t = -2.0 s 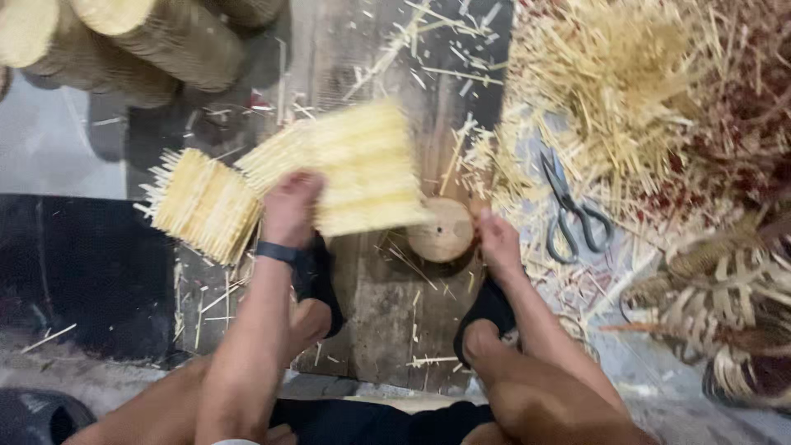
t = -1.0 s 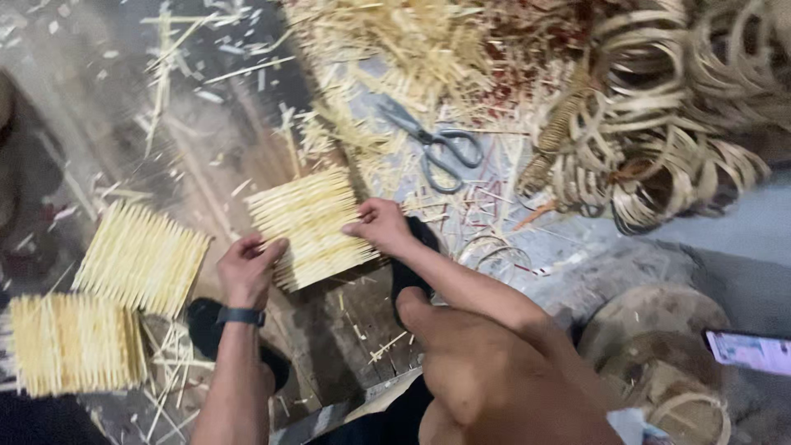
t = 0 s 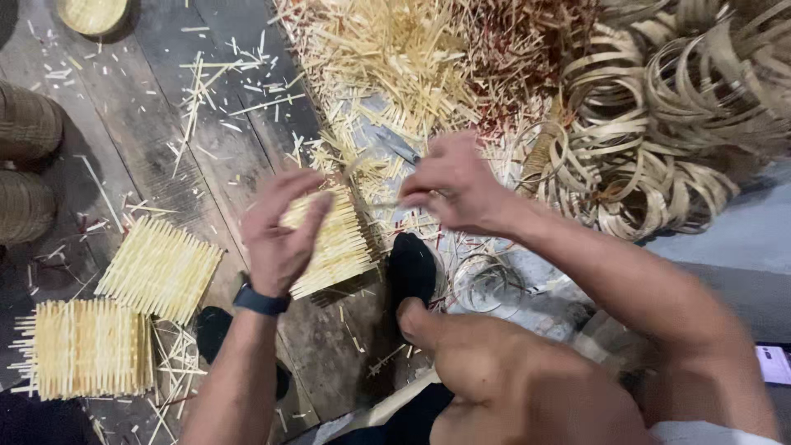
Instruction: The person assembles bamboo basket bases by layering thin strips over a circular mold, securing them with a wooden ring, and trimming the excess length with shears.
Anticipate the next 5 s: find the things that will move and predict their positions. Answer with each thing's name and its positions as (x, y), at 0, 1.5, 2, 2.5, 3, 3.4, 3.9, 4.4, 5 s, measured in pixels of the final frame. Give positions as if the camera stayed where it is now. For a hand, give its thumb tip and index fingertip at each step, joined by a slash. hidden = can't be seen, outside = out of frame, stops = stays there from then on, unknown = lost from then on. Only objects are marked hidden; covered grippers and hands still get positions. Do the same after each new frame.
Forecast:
woven bamboo mat: (331, 241) (331, 241) (331, 241) (331, 241) (331, 241) (331, 241) (331, 241) (327, 220) (333, 225)
thin bamboo ring: (381, 180) (283, 256) (296, 231) (313, 237) (312, 236) (313, 237) (316, 236) (321, 236) (327, 237)
left hand: (314, 201)/(310, 188) (230, 220)/(233, 241) (248, 232)/(250, 233) (275, 244)/(271, 242) (275, 242)/(271, 241) (276, 242)/(273, 244) (279, 242)/(274, 242) (310, 214)/(304, 204) (314, 211)/(312, 202)
right hand: (406, 198)/(413, 194) (294, 198)/(311, 224) (327, 212)/(332, 207) (339, 218)/(343, 211) (341, 218)/(342, 213) (343, 220)/(347, 213) (347, 219)/(351, 211) (327, 260)/(338, 279) (337, 264)/(339, 277)

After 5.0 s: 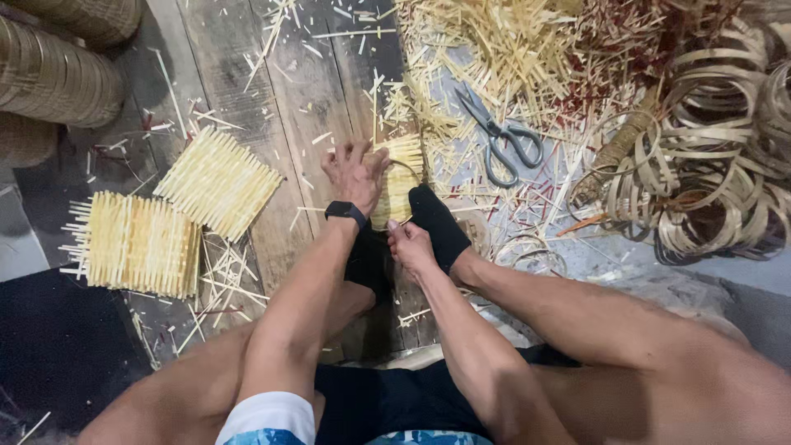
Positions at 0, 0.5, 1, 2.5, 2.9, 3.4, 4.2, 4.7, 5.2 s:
thin bamboo ring: (389, 193) (388, 195) (387, 199) (388, 179) (383, 176) (389, 176) stops
gray metal shears: (497, 135) (497, 135) (497, 135) (497, 135) (487, 147) (467, 169) (449, 166) (438, 158) (442, 157)
left hand: (387, 163)/(386, 153) (384, 156)/(377, 159) (383, 156)/(377, 166) (377, 208)/(381, 200) (405, 187)/(373, 146) (395, 206)/(398, 155) (392, 194)/(385, 156) (412, 179)/(397, 151) (413, 187)/(400, 155)
right hand: (391, 223)/(389, 237) (392, 223)/(387, 237) (411, 174)/(417, 175) (539, 181)/(545, 176) (498, 184)/(510, 160) (457, 192)/(472, 196) (456, 189)/(479, 169) (458, 173)/(474, 157) (463, 166)/(476, 158)

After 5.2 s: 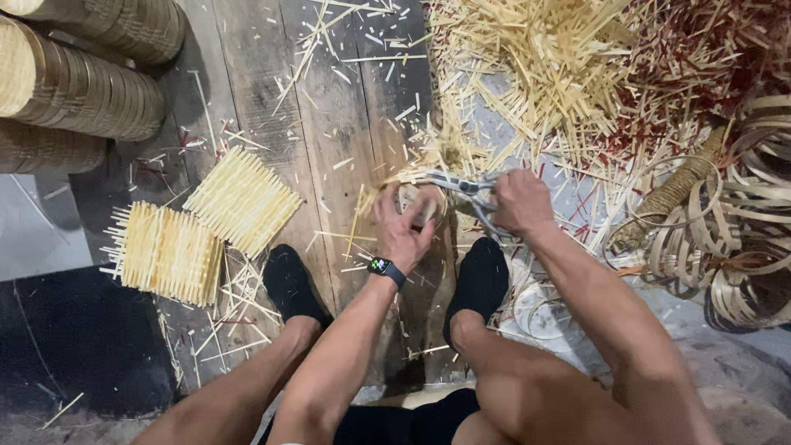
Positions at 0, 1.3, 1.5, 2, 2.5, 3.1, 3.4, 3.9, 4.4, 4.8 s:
round wooden mold with block base: (412, 206) (414, 215) (417, 213) (427, 220) (431, 228) (430, 219) (417, 212) stops
thin bamboo ring: (410, 206) (413, 214) (416, 212) (426, 218) (430, 225) (429, 218) (414, 210) stops
gray metal shears: (470, 189) (476, 190) (484, 191) (540, 178) (540, 178) (533, 180) (530, 186) (510, 224) (486, 202) (476, 192)
left hand: (433, 222)/(422, 190) (414, 237)/(423, 197) (413, 237)/(425, 199) (437, 233)/(421, 199) (413, 214)/(404, 203) (434, 238)/(422, 205) (422, 234)/(406, 193) (433, 229)/(391, 194) (430, 230)/(395, 187) (430, 227)/(401, 184)
right hand: (492, 199)/(509, 191) (504, 193)/(510, 180) (512, 196)/(520, 191) (475, 207)/(488, 192) (452, 209)/(455, 208) (521, 200)/(549, 180) (534, 215)/(559, 193) (511, 241)/(532, 225) (502, 214)/(515, 204) (499, 199)/(510, 191)

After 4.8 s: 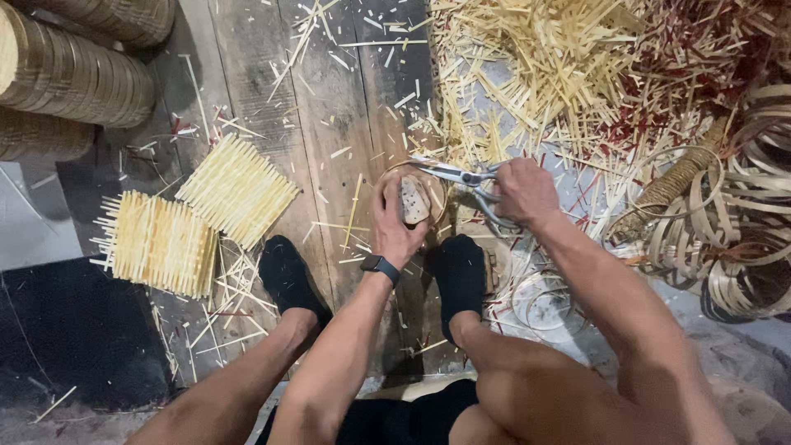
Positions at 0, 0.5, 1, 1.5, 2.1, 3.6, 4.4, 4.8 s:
woven bamboo mat: (237, 190) (237, 190) (237, 190) (237, 190) (237, 190) (237, 190) (231, 185) (234, 143)
round wooden mold with block base: (412, 199) (414, 203) (417, 208) (427, 215) (428, 203) (459, 200) (394, 202) (395, 203)
thin bamboo ring: (410, 198) (413, 201) (418, 207) (428, 212) (428, 206) (317, 30) hidden hidden
gray metal shears: (472, 180) (467, 178) (533, 162) stops
left hand: (426, 216)/(396, 172) (424, 223)/(409, 171) (394, 193)/(387, 183) (403, 199)/(395, 191) (394, 195)/(399, 194) (331, 140)/(326, 128) (266, 218)/(241, 194) (256, 186)/(249, 175)
right hand: (495, 187)/(507, 180) (490, 186)/(506, 174) (475, 193)/(486, 177) (447, 191)/(452, 191) (462, 215)/(460, 213) (475, 197)/(474, 199) (420, 205)/(419, 197) (442, 193)/(437, 193)

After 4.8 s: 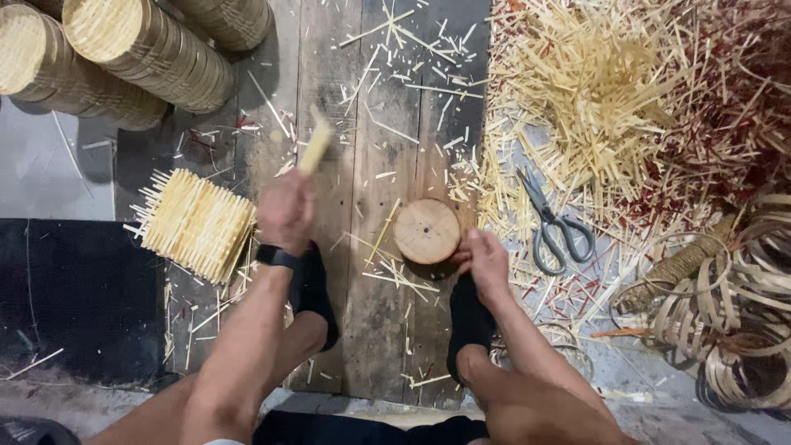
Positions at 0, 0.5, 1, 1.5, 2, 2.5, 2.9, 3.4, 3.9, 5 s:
woven bamboo mat: (314, 148) (430, 224) (429, 227) (436, 221) stops
thin bamboo ring: hidden hidden hidden (570, 352) (571, 354) (590, 364) (462, 238) (386, 263) hidden (438, 219)
left hand: (311, 191)/(308, 180) (407, 238)/(392, 216) (399, 233)/(391, 222) (347, 221)/(335, 213) (342, 218)/(333, 210) (414, 221)/(411, 207) (485, 236)/(486, 234) (422, 192)/(426, 202) (378, 169)/(391, 182) (402, 203)/(398, 195)
right hand: (473, 230)/(466, 230) (460, 235)/(464, 232) (458, 238)/(466, 236) (589, 356)/(603, 348) (584, 349)/(589, 346) (598, 333)/(601, 338) (484, 236)/(492, 224) (339, 218)/(342, 190) (479, 199)/(472, 178) (470, 211)/(478, 207)

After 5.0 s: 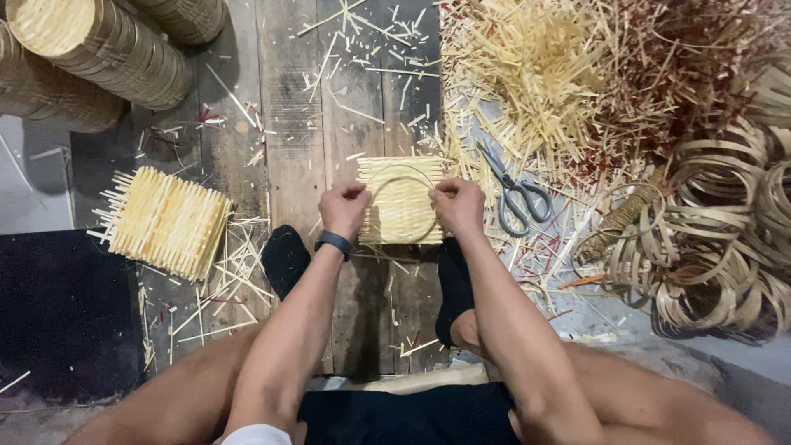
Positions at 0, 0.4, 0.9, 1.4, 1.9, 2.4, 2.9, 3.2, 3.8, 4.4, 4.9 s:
woven bamboo mat: (402, 200) (402, 200) (402, 200) (402, 200) (402, 200) (420, 199) (409, 206) (408, 207) (407, 215) (396, 209) (413, 182)
thin bamboo ring: (403, 204) (399, 202) (398, 200) (400, 205) (398, 209) (411, 208) (405, 210) (404, 209) (403, 213) (395, 207) (413, 183)
left hand: (367, 191)/(362, 185) (368, 202)/(362, 196) (369, 200)/(359, 197) (371, 204)/(361, 199) (370, 201)/(361, 196) (405, 173)/(404, 172) (403, 171)/(398, 181) (403, 172)/(397, 182) (379, 167)/(374, 166) (369, 190)/(368, 194) (394, 197)/(394, 183)
right hand: (432, 193)/(439, 189) (431, 193)/(435, 187) (429, 190)/(434, 186) (431, 193)/(436, 191) (425, 197)/(431, 198) (402, 237)/(402, 246) (420, 179)/(433, 192) (420, 178)/(434, 192) (389, 166)/(402, 171) (381, 172)/(391, 174) (568, 184)/(580, 185)

